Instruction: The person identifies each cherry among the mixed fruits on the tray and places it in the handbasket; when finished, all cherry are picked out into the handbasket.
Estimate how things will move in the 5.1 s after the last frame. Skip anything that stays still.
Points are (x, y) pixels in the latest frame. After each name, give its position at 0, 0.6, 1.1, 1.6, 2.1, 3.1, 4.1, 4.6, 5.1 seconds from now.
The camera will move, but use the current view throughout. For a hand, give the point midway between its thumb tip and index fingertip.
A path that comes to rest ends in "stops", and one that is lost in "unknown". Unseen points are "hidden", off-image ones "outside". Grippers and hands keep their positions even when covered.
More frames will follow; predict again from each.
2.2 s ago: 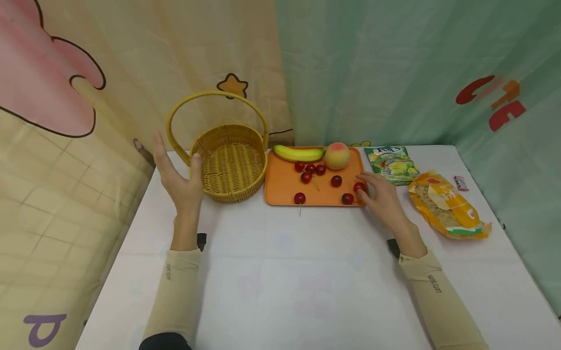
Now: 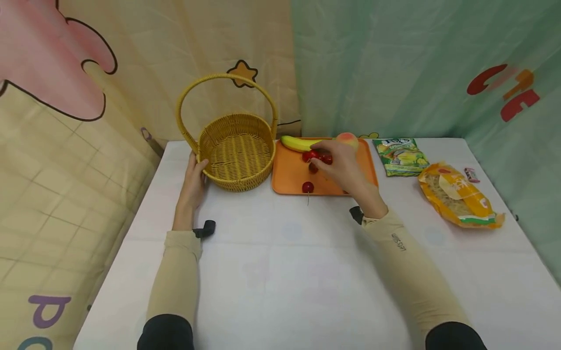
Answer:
red cherry: (312, 156) (257, 146) (243, 153) stops
red cherry: (308, 188) (308, 188) (308, 188) (308, 188) (307, 186) (301, 180) (259, 151) (213, 155) (213, 155)
right hand: (310, 154) (251, 146) (270, 153) (306, 166) (303, 186) (297, 179) (253, 151) (274, 153) (304, 160)

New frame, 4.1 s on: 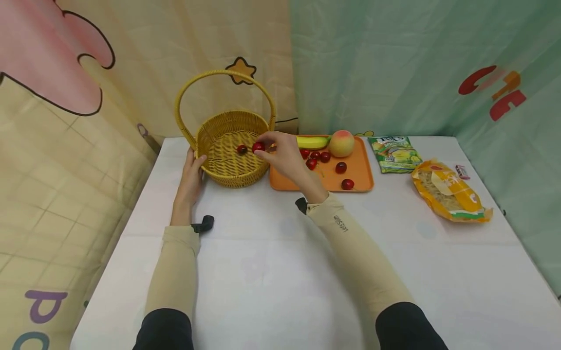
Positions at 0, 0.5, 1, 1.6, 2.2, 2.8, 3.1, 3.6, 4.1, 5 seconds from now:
red cherry: (259, 148) (212, 151) stops
red cherry: (311, 163) hidden hidden (306, 166) (302, 174) (296, 171) (287, 157) (253, 143) (226, 173) (226, 173)
red cherry: (304, 153) (304, 153) (304, 153) (304, 153) (296, 162) (304, 155) stops
right hand: (252, 147) (273, 150) (302, 157) (304, 163) (295, 174) (290, 171) (281, 157) (245, 142) (261, 143) (298, 154)

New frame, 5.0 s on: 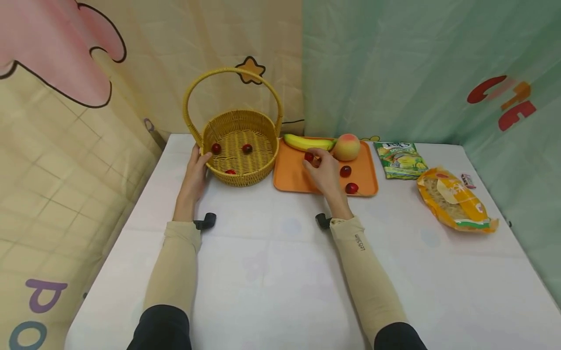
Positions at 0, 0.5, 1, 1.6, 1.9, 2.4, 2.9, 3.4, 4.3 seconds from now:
red cherry: (309, 157) (298, 163) (292, 175) (287, 161) (275, 148) (255, 151) (259, 153) stops
red cherry: (322, 161) (322, 161) (322, 161) (322, 161) (322, 161) (322, 161) (323, 161) (323, 161) (309, 170)
right hand: (304, 156) (295, 162) (285, 174) (282, 159) (268, 147) (254, 138) (303, 150) (319, 155) (302, 169)

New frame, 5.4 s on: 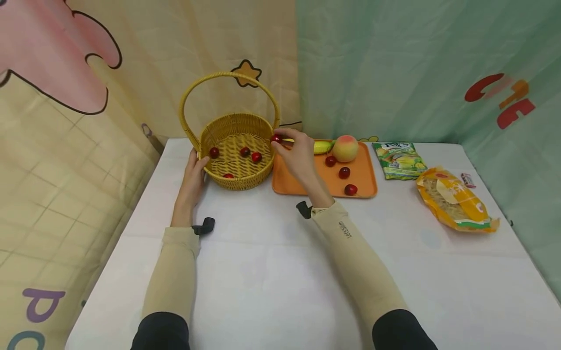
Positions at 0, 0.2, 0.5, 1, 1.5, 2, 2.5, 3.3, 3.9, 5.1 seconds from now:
red cherry: (276, 139) (263, 136) (251, 173) stops
red cherry: (330, 161) (330, 161) (330, 161) (330, 161) (330, 161) (329, 161) (314, 159) (302, 161) (280, 169) (273, 150)
right hand: (270, 137) (257, 134) (254, 145) (289, 153) (318, 154) (323, 158) (309, 163) (302, 165) (280, 176) (267, 151)

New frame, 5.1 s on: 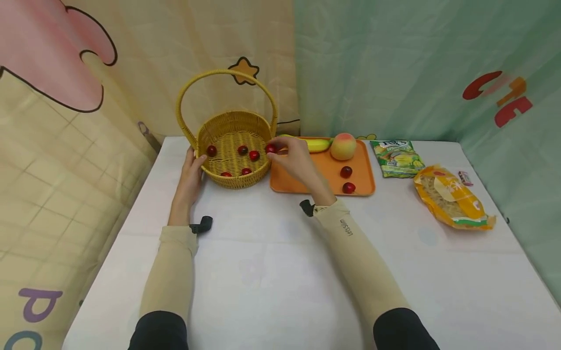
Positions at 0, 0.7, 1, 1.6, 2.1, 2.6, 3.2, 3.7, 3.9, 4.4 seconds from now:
red cherry: (270, 149) (229, 168) stops
red cherry: (346, 172) (346, 172) (346, 172) (346, 172) (346, 173) (341, 175) (331, 176) (299, 152) (277, 151) (249, 148)
right hand: (265, 149) (262, 146) (291, 154) (332, 159) (349, 162) (339, 172) (327, 174) (294, 151) (273, 148) (243, 145)

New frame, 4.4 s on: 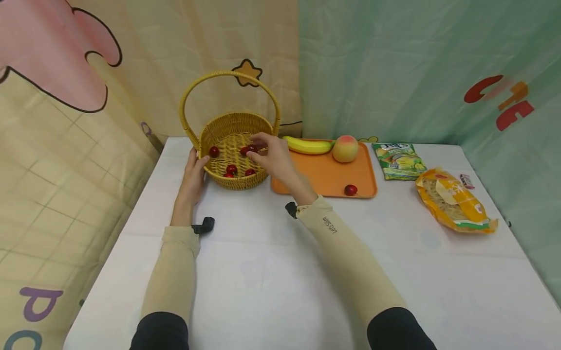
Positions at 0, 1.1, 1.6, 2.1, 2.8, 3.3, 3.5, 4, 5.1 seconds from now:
red cherry: (252, 149) (244, 160) stops
red cherry: (351, 190) (351, 190) (351, 190) (351, 190) (348, 188) (340, 182) (326, 173) (282, 143) (248, 165)
right hand: (246, 146) (307, 155) (340, 160) (350, 179) (343, 187) (336, 180) (323, 172) (276, 143) (280, 148)

